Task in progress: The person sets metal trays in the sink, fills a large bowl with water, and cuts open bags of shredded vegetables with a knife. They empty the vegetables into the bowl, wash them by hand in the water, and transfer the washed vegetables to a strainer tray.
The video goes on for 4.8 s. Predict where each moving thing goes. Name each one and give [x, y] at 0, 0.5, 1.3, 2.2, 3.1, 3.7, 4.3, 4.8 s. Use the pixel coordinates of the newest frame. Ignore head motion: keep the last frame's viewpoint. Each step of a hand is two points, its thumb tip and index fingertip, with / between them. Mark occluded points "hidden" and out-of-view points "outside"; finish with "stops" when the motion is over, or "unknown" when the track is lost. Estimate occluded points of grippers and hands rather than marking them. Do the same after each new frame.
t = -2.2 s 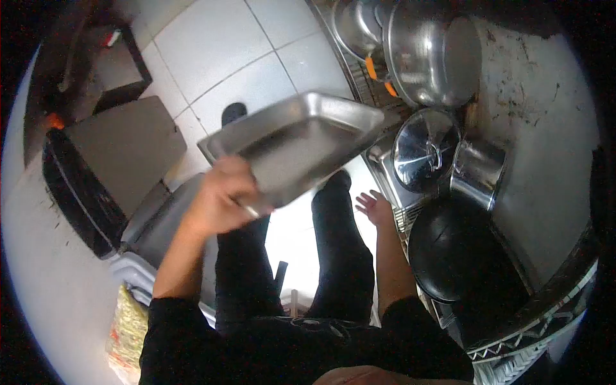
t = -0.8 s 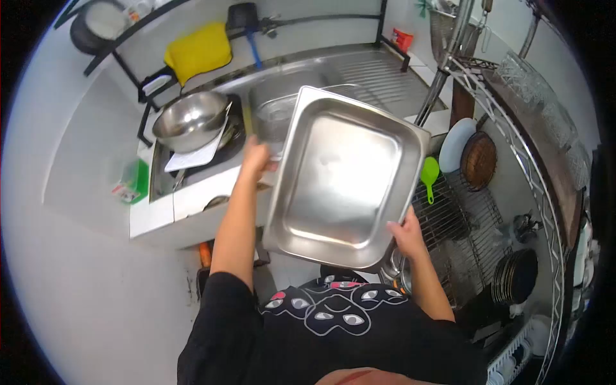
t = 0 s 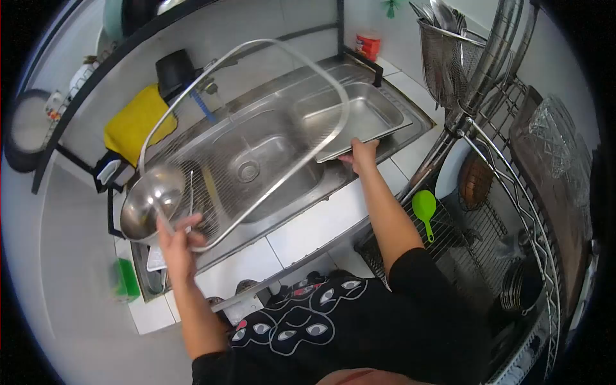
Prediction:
rectangular steel tray: [352, 119] [348, 115] [348, 115] [348, 115] [347, 103] [348, 105] [343, 98] [343, 97]
rectangular wire mesh strainer: [245, 142] [357, 101] [353, 111] [341, 112] [335, 96] [341, 95] [339, 89] [339, 88]
left hand: [183, 227]/[166, 207] [314, 129]/[299, 114] [305, 133]/[298, 124] [296, 128]/[289, 128] [303, 105]/[290, 115] [327, 118]/[303, 116] [321, 121]/[313, 119] [269, 162]/[260, 157]
right hand: [352, 140]/[363, 136] [358, 176]/[363, 161] [360, 148]/[366, 145] [351, 155]/[360, 145] [356, 169]/[360, 156] [348, 172]/[349, 162] [348, 173]/[348, 162] [332, 167]/[328, 163]

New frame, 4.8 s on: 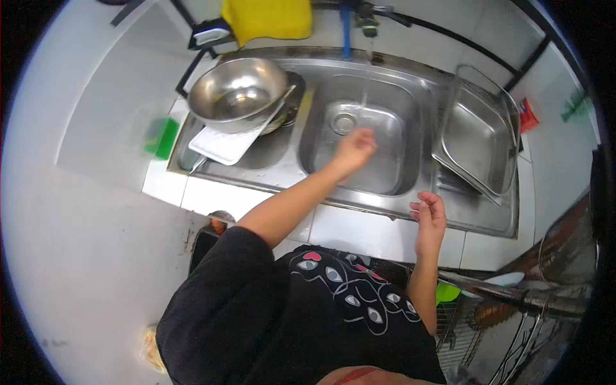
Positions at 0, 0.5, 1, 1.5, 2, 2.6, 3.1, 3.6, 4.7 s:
large round steel bowl: [238, 93] [238, 89] [338, 101] [362, 135] [361, 125] stops
clear bag of shredded vegetables: [152, 348] [152, 348] [152, 348] [152, 348] [152, 348] [152, 348] [152, 348] [163, 353] [147, 366]
left hand: [374, 145]/[370, 131] [229, 119]/[227, 119] [294, 132]/[292, 122] [331, 154]/[330, 150] [190, 182]/[220, 155] unknown
right hand: [422, 203]/[422, 195] [392, 191]/[389, 185] [403, 199]/[399, 193] [403, 200]/[399, 196] [358, 184]/[353, 178] [156, 301]/[139, 303] [158, 315]/[147, 316] [155, 303]/[152, 302] [161, 364]/[160, 364]

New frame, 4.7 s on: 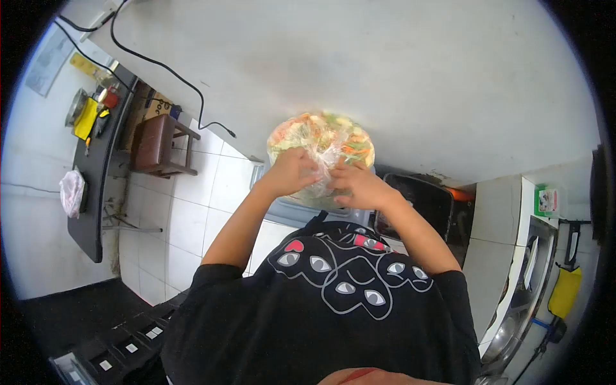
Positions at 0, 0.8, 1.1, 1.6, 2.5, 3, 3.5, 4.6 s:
clear bag of shredded vegetables: [321, 154] [319, 160] [321, 161] [296, 184] [287, 257] [287, 257] [287, 257] [319, 170]
cleaver knife with gray handle: hidden hidden hidden hidden outside outside [230, 373] [419, 203]
left hand: [313, 177]/[313, 168] [322, 150]/[326, 142] [318, 124]/[321, 123] [292, 140]/[286, 128] outside outside [260, 358]/[251, 358] [318, 137]/[321, 121]
right hand: [341, 195]/[334, 186] [340, 153]/[344, 145] [364, 122]/[362, 110] [363, 165]/[359, 158] [250, 272]/[248, 272] [241, 299]/[239, 298] [271, 331]/[252, 331] [423, 246]/[430, 217]

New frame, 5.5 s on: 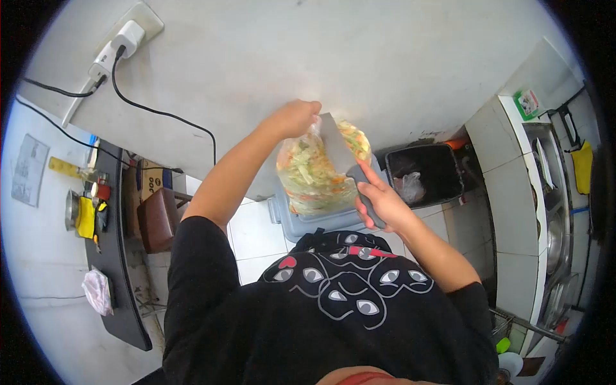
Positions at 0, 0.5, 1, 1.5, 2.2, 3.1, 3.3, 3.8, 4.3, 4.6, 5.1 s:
clear bag of shredded vegetables: [321, 168] [327, 173] [336, 167] [332, 168] [334, 170] [324, 166] [325, 166] [326, 163] [319, 165] stops
cleaver knife with gray handle: [345, 162] [345, 163] [334, 160] [338, 168] [298, 176] [250, 161] [275, 138] [290, 127] [259, 140] [260, 132] [285, 143]
left hand: [315, 120]/[310, 116] [327, 127]/[324, 125] [316, 113]/[311, 110] [297, 113]/[296, 109] [300, 123]/[296, 122] [283, 117]/[282, 119] [280, 116]/[278, 119] [281, 118]/[280, 114] [268, 110]/[266, 111] [266, 101]/[264, 104] [259, 77]/[257, 79]
right hand: [358, 184]/[355, 160] [356, 191]/[357, 167] [341, 199]/[346, 173] [343, 201]/[348, 176] [293, 211]/[308, 184] [220, 182]/[227, 178] [237, 154]/[246, 150] [236, 148]/[238, 144] [220, 159]/[225, 156] [224, 147]/[229, 145] [247, 178]/[250, 176]

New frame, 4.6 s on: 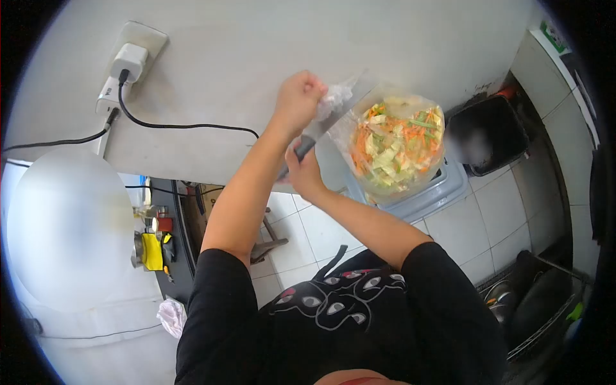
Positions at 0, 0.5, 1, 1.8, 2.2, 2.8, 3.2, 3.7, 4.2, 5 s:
clear bag of shredded vegetables: [397, 144] [394, 146] [394, 146] [394, 146] [394, 146] [394, 146] [394, 146] [395, 150] [391, 146] [441, 161]
cleaver knife with gray handle: [325, 123] [355, 129] [345, 69] [519, 334] outside hidden hidden hidden hidden hidden
scrap of clear plastic: hidden [312, 74] [321, 67] [469, 176] [531, 252] [511, 142] hidden hidden hidden hidden
left hand: [324, 86]/[322, 90] [307, 61]/[305, 64] [309, 46]/[307, 48] [456, 176]/[467, 166] [525, 250]/[527, 246] [516, 153]/[505, 140] [497, 174]/[499, 158] [380, 183]/[348, 175] [354, 140]/[341, 136] [473, 153]/[459, 157]
right hand: [288, 150]/[294, 146] [323, 177]/[326, 175] [294, 98]/[289, 116] [489, 338]/[491, 337] outside outside [548, 317]/[554, 313] [535, 168]/[533, 157] [403, 104]/[400, 91] [530, 136]/[526, 137]

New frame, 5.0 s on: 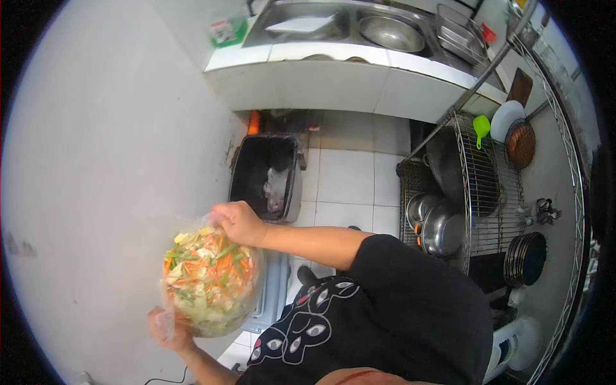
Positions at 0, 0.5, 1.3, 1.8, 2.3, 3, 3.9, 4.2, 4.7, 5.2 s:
clear bag of shredded vegetables: [212, 279] [390, 93] [419, 61] [419, 74] [424, 68] [422, 62] [424, 56] [423, 58] stops
left hand: [169, 312]/[171, 315] [367, 12]/[371, 19] outside [377, 16]/[393, 30] [379, 21]/[391, 32] [380, 21]/[395, 33] [384, 5]/[398, 14] [387, 9]/[397, 19] [387, 5]/[389, 12] outside/[394, 7]
right hand: [215, 217]/[216, 219] [481, 33]/[476, 34] [440, 3]/[440, 9] [425, 19]/[430, 29] [423, 13]/[424, 29] [421, 17]/[419, 30] [434, 19]/[434, 26] [430, 22]/[432, 28] [435, 22]/[435, 26] [440, 20]/[440, 26]

